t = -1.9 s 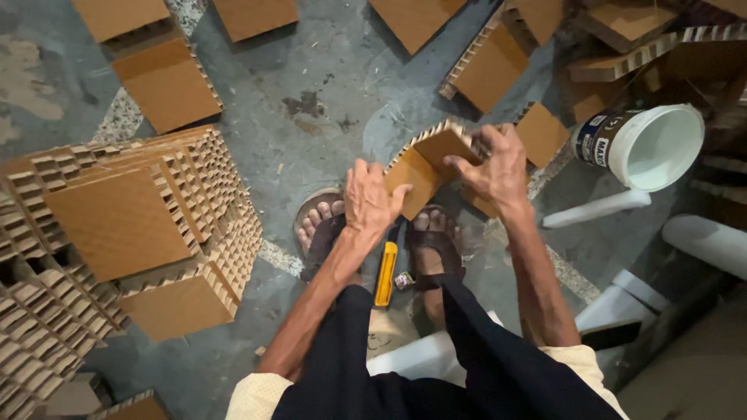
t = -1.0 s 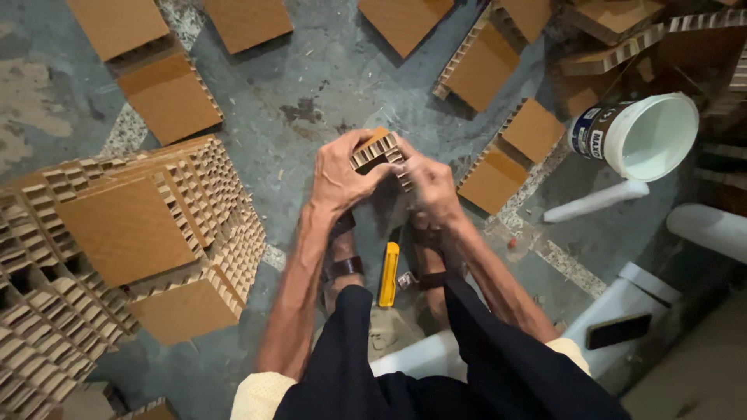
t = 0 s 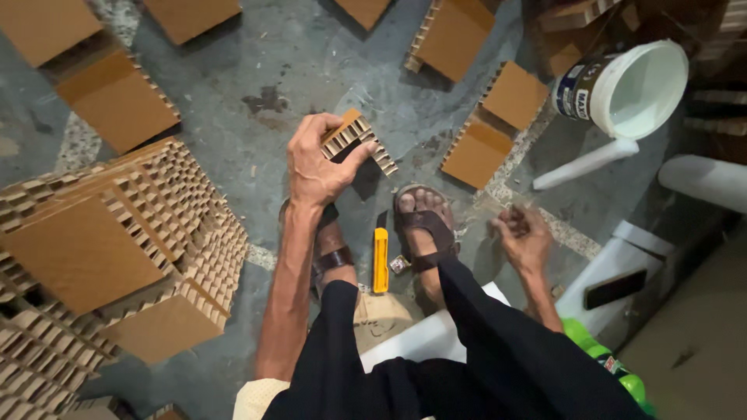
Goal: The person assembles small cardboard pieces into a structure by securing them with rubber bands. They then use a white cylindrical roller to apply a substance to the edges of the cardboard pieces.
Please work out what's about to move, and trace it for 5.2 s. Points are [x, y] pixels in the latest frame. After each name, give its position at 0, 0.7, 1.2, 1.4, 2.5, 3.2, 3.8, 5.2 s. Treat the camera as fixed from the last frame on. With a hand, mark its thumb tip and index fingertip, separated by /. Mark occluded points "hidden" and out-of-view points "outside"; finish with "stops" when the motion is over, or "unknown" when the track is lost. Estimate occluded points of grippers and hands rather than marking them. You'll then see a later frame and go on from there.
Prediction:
folded honeycomb cardboard piece: [357, 139] [346, 137] [346, 137] [346, 137] [346, 137] [346, 137] [346, 137] [357, 159]
red rubber band: hidden [411, 182] [374, 183] [370, 179] hidden [349, 183] [364, 186] [366, 157]
red rubber band: hidden [411, 182] [371, 182] [348, 178] [310, 105] stops
left hand: [371, 144]/[341, 127] [374, 154]/[343, 109] [362, 183]/[370, 177] [341, 175]/[350, 180] [276, 167]/[248, 137] [292, 188]/[305, 159] [312, 173]/[317, 115] [361, 186]/[343, 173]
right hand: [503, 218]/[511, 206] [418, 187]/[421, 166] [395, 184]/[401, 162] [401, 179]/[404, 155] [414, 188]/[403, 178] [431, 183]/[416, 162] [384, 189]/[378, 103] [384, 161]/[382, 146]

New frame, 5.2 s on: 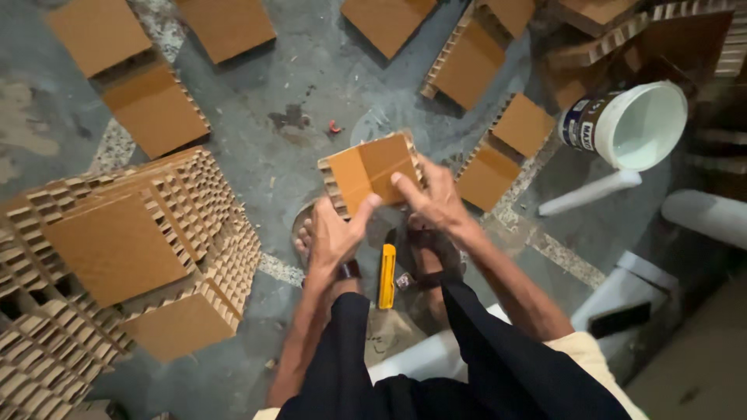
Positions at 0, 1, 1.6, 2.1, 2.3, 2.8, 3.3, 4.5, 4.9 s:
folded honeycomb cardboard piece: [479, 47] [464, 59] [386, 149] [381, 159] [380, 160] [368, 155] [372, 165] stops
red rubber band: [334, 127] [334, 127] [334, 127] [334, 127] [334, 127] [334, 127] [324, 124] [367, 195] [379, 205]
left hand: [372, 201]/[356, 188] [399, 197]/[358, 133] [363, 166]/[360, 138] [391, 175]/[359, 150] [390, 174]/[360, 150] [383, 171]/[359, 149] [388, 175]/[354, 152] [315, 195]/[319, 136] [331, 198]/[337, 141]
right hand: [396, 178]/[394, 164] [456, 95]/[436, 106] [407, 183]/[415, 163] [394, 189]/[396, 150] [403, 160]/[387, 142] [368, 115]/[365, 115] [329, 119]/[334, 118] [423, 179]/[398, 152] [425, 201]/[404, 143]

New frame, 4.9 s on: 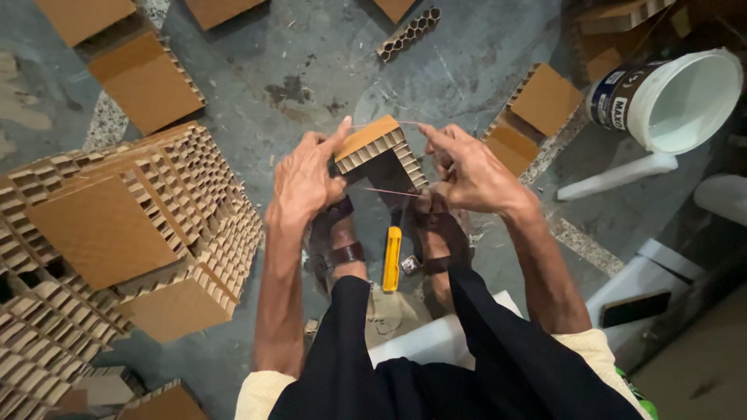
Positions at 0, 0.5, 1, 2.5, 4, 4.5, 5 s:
folded honeycomb cardboard piece: [381, 146] [396, 140] [406, 138] [400, 150] hidden hidden hidden
folded honeycomb cardboard piece: [394, 8] [394, 8] [394, 8] [394, 8] outside [398, 126] [378, 131]
red rubber band: [388, 190] [399, 178] [412, 165] [400, 183] hidden hidden hidden
left hand: [338, 179]/[345, 119] [370, 158]/[353, 147] [385, 159]/[369, 153] [377, 172]/[360, 153] [366, 180]/[317, 129] [355, 149]/[339, 129] [347, 144]/[338, 122]
right hand: [437, 186]/[417, 123] [406, 191]/[423, 132] [415, 162]/[471, 107] [417, 162]/[425, 140] outside [439, 149]/[441, 116] [399, 168]/[405, 130]

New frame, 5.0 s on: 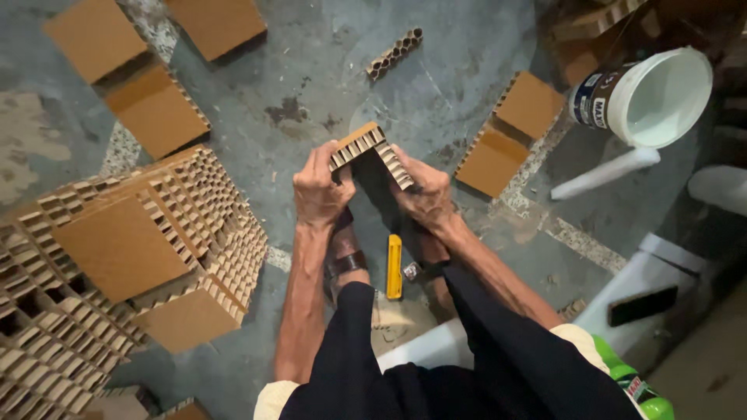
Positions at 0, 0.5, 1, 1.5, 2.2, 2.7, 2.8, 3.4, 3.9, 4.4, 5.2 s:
white cylindrical roll: [719, 189] [719, 189] [719, 189] [719, 189] [719, 189] outside outside [741, 219] [744, 241] [717, 242] [746, 226]
left hand: [344, 162]/[335, 142] [380, 163]/[336, 144] stops
right hand: [395, 182]/[397, 146] [396, 190]/[392, 143] [443, 193]/[420, 166] [535, 249]/[571, 240] [499, 233]/[508, 218] [412, 218]/[417, 206] stops

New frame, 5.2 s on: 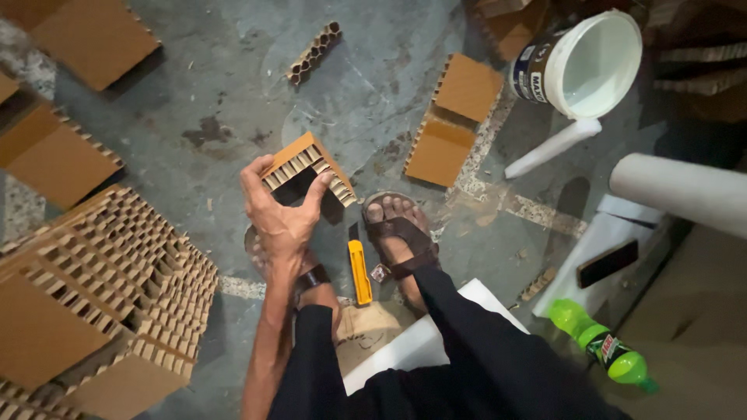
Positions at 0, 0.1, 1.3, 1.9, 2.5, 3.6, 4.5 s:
bunch of colored rubber bands: hidden hidden hidden [550, 186] [367, 75] [366, 81] [366, 81]
white cylindrical roll: [680, 190] [683, 188] [648, 178] stops
left hand: [329, 174]/[274, 159] [329, 174]/[273, 160] [332, 177]/[275, 161] [328, 178]/[269, 163] [323, 180]/[264, 164] stops
right hand: [375, 220]/[378, 204] [376, 221]/[379, 205] [376, 220]/[382, 207] [485, 189]/[470, 178] [405, 86]/[365, 55] [384, 85]/[384, 75] [382, 93]/[382, 90]

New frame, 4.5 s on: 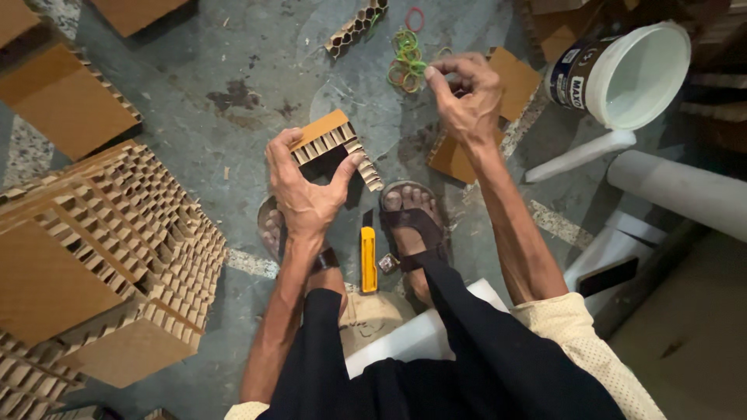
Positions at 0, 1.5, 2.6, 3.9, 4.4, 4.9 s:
folded honeycomb cardboard piece: [335, 141] [337, 139] [377, 158] hidden hidden hidden
folded honeycomb cardboard piece: [486, 119] [486, 119] [486, 119] [486, 119] [489, 134] [396, 161]
yellow-green rubber band: [430, 72] [334, 170] [376, 167] hidden hidden hidden
left hand: [358, 155]/[299, 132] [311, 154]/[303, 127] [354, 171]/[338, 157] [374, 196]/[349, 153] [395, 210]/[362, 140] [353, 183]/[347, 153]
right hand: [430, 72]/[431, 69] [380, 187]/[367, 129] [383, 167]/[384, 163] [527, 95]/[553, 32] [513, 161]/[520, 133] [437, 198]/[430, 160]

